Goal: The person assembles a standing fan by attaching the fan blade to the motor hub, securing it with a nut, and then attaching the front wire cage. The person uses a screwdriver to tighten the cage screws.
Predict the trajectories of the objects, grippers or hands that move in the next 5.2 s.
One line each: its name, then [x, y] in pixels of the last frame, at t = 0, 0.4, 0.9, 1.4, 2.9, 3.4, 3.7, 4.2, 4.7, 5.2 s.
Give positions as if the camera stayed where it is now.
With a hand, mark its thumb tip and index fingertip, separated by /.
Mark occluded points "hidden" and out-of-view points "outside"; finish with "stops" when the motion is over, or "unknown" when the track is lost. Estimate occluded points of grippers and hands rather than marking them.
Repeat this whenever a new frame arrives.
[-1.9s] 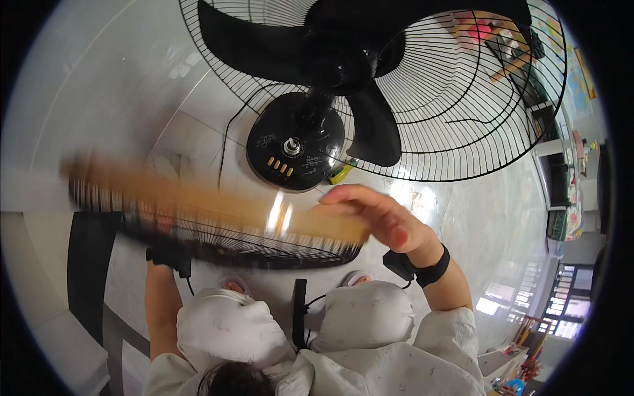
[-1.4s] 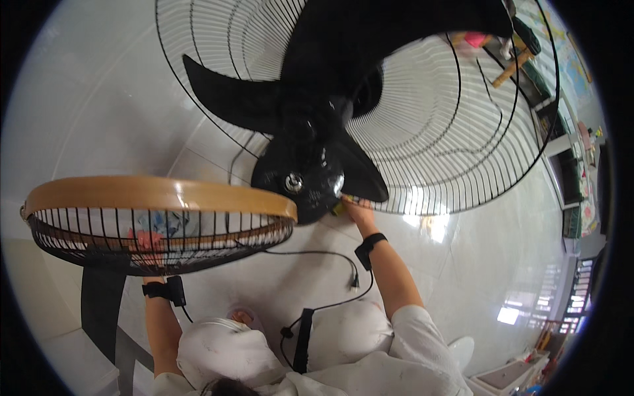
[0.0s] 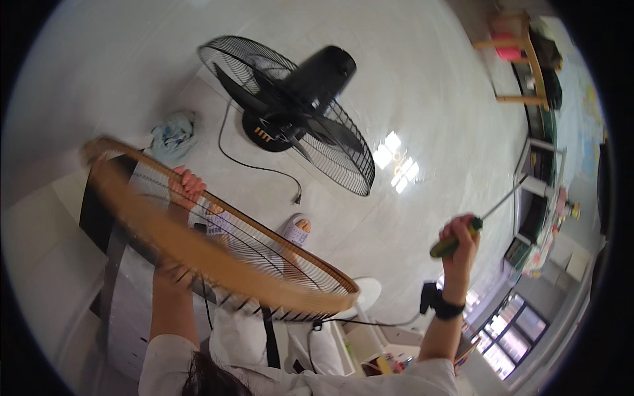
front wire cage with gold rim: [220, 234] [282, 150] [297, 121] [338, 78] [391, 83] [386, 87] [388, 89] [390, 84] [398, 96] [405, 108]
black standing fan: [292, 111] [292, 111] [292, 111] [292, 111] [358, 100] [354, 98] [355, 99] [355, 88] [365, 97] [372, 109]
green and yellow screwdriver: [475, 225] [451, 239] [408, 195] [463, 161] [459, 110] [439, 115] [439, 108] [436, 89] [441, 97] [448, 104]
left hand: [183, 168]/[183, 183] [205, 162]/[213, 160] [226, 116]/[237, 109] [238, 80]/[252, 80] [306, 66]/[299, 78] [318, 54]/[316, 67] [324, 57]/[315, 73] [328, 59]/[321, 64] [337, 57]/[330, 66] [353, 67]/[350, 74]
right hand: [449, 222]/[457, 222] [402, 233]/[427, 229] [372, 197]/[398, 198] [433, 166]/[446, 154] [450, 110]/[441, 105] [434, 112]/[426, 111] [433, 105]/[427, 109] [432, 83]/[427, 90] [438, 91]/[434, 101] [445, 96]/[439, 108]

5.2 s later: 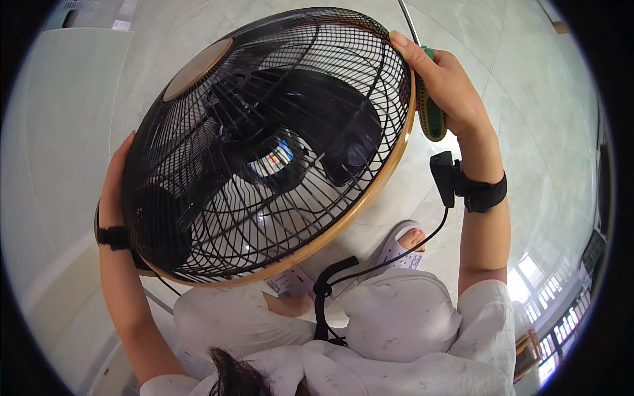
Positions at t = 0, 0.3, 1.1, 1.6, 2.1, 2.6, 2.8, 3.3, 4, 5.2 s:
front wire cage with gold rim: [263, 147] [258, 146] [269, 116] [254, 112] [237, 121] [294, 89] [239, 127] [249, 129] [238, 127] [176, 163]
black standing fan: [243, 158] [240, 155] [242, 151] [240, 151] [228, 161] [258, 132] [224, 154] [227, 147] [224, 141] [167, 170]
green and yellow screwdriver: [425, 61] [418, 58] [431, 21] [423, 7] [418, 2] [408, 13] [414, 45] [397, 42] [391, 76] [277, 80]
left hand: [134, 133]/[151, 137] [140, 124]/[154, 133] [159, 136]/[165, 141] [148, 151]/[158, 156] [136, 196]/[125, 194] [126, 148]/[145, 150] [134, 133]/[155, 135] [187, 254]/[151, 233] [187, 240]/[155, 235] [80, 236]/[99, 221]
right hand: [388, 38]/[406, 84] [387, 36]/[395, 59] [427, 53]/[416, 48] [442, 57]/[430, 58] [448, 57]/[431, 63] [435, 48]/[413, 60] [417, 42]/[401, 48] [404, 30]/[379, 46] [387, 34]/[373, 54] [255, 70]/[262, 95]

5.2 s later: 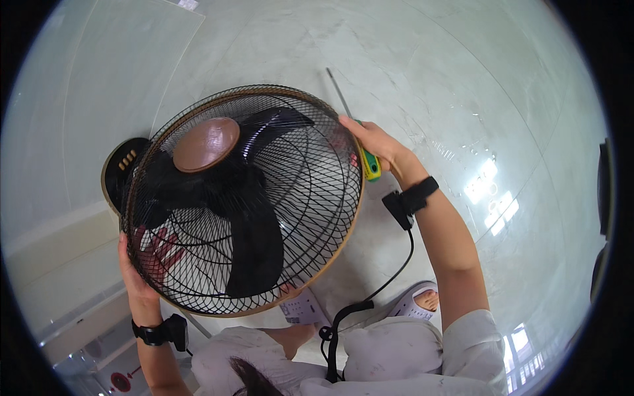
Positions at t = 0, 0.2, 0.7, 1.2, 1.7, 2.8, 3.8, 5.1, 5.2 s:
front wire cage with gold rim: [241, 196] [258, 206] [335, 150] [283, 105] [291, 100] [293, 172] [307, 172] [283, 190] [278, 185]
black standing fan: [226, 193] [242, 193] [293, 121] [270, 86] [262, 85] [290, 112] [295, 116] [297, 122] [306, 119]
green and yellow screwdriver: [359, 131] [393, 160] [411, 251] [486, 212] [452, 116] [518, 198] [531, 188] [530, 185] [502, 171]
left hand: [120, 238]/[142, 225] [127, 234]/[148, 211] [137, 197]/[143, 146] [136, 214]/[135, 194] [167, 234]/[199, 200] [176, 215]/[207, 201] [169, 226]/[198, 196] [170, 240]/[213, 207] [192, 250]/[224, 215]
right hand: [341, 117]/[338, 138] [382, 156]/[371, 160] [397, 254]/[394, 240] [472, 208]/[470, 205] [441, 124]/[421, 101] [502, 216]/[466, 186] [506, 185]/[488, 186] [471, 194]/[477, 173] [457, 169]/[446, 148]

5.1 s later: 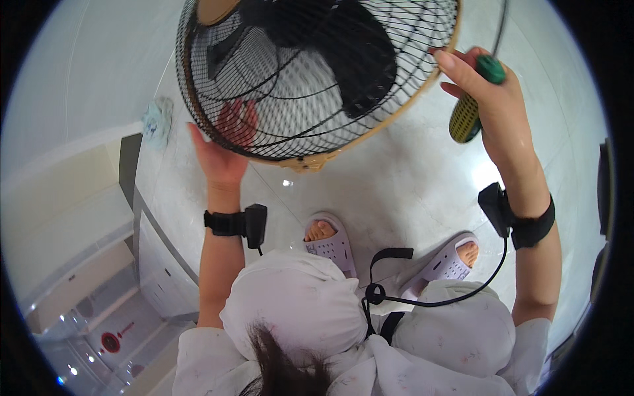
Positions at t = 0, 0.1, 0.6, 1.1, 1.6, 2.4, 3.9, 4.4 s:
front wire cage with gold rim: [309, 64] [305, 62] [290, 70] [255, 25] [166, 10] [197, 51] [288, 29] [256, 36]
black standing fan: [312, 45] [319, 44] [328, 43] [303, 17] outside outside [315, 24] [293, 21]
green and yellow screwdriver: [487, 71] [466, 60] [447, 49] [405, 54] [423, 36] outside [446, 59] [445, 42]
left hand: [188, 123]/[232, 98] [209, 130]/[242, 104] [249, 149]/[266, 117] [214, 133]/[262, 112] [169, 32]/[136, 30] [168, 122]/[175, 116] [176, 103]/[193, 99] [168, 92]/[182, 85]
right hand: [441, 58]/[451, 67] [431, 43]/[430, 51] [416, 23]/[401, 31] [357, 51]/[365, 61] [394, 37]/[401, 41] outside [437, 35]/[415, 41] [438, 29]/[426, 28]

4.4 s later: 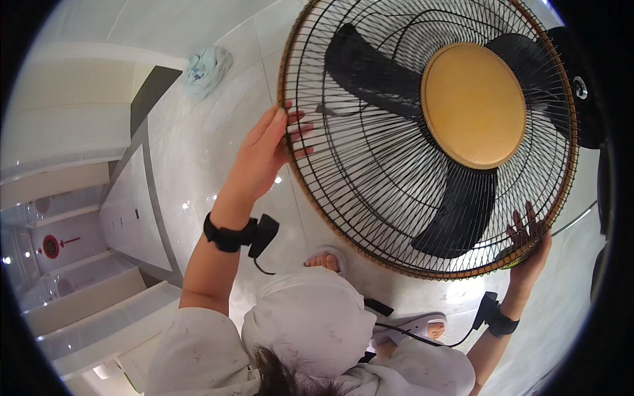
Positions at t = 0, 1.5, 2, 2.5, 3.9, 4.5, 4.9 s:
front wire cage with gold rim: [434, 124] [460, 112] [457, 126] [464, 138] [442, 152] [427, 172] [417, 177]
black standing fan: [456, 119] [477, 108] [470, 111] [471, 120] [468, 130] [457, 149] [449, 152]
green and yellow screwdriver: [545, 238] [537, 243] [544, 243] [544, 248] [560, 227] [536, 250] [535, 254]
left hand: [286, 111]/[301, 105] [281, 101]/[296, 85] [282, 99]/[301, 88] [293, 99]/[308, 89] [335, 197]/[342, 184] [330, 186]/[334, 182] [320, 190]/[325, 185]
right hand: [550, 230]/[540, 210] [544, 223]/[538, 216] [539, 233]/[547, 207] [553, 229]/[555, 209] [566, 221]/[559, 207] [560, 228]/[555, 209] [560, 226]/[553, 209]

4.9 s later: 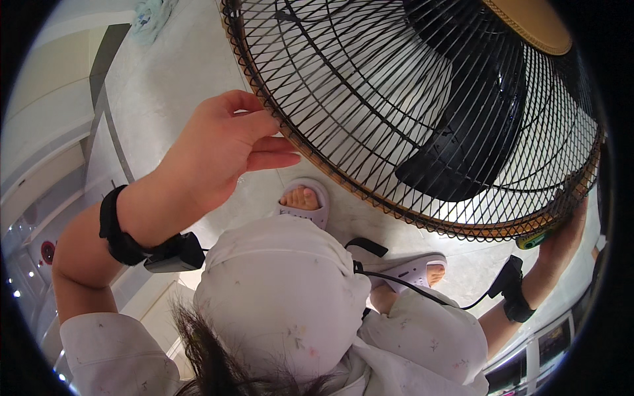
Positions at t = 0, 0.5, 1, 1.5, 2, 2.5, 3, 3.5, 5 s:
front wire cage with gold rim: [421, 101] [415, 104] [424, 98] [436, 97] [455, 70] [412, 36] [407, 21] outside [479, 164]
black standing fan: [461, 77] [459, 78] [460, 66] [474, 76] [478, 47] [432, 5] outside outside [522, 134]
green and yellow screwdriver: [550, 226] [552, 225] [554, 222] [558, 217] [563, 205] [530, 196] [549, 189] [576, 177] [580, 240]
left hand: [276, 116]/[286, 108] [270, 123]/[283, 99] [276, 102]/[279, 76] [264, 100]/[272, 63] [278, 106]/[284, 84] [309, 123]/[323, 98] [299, 114]/[310, 77] outside [311, 199]/[311, 182]
right hand: [581, 205]/[574, 181] [582, 209]/[576, 185] [581, 203]/[575, 184] [587, 191]/[581, 162] [581, 182]/[579, 155] [548, 165]/[547, 138] [571, 159]/[568, 130] [578, 153]/[580, 130] [581, 244]/[575, 211]

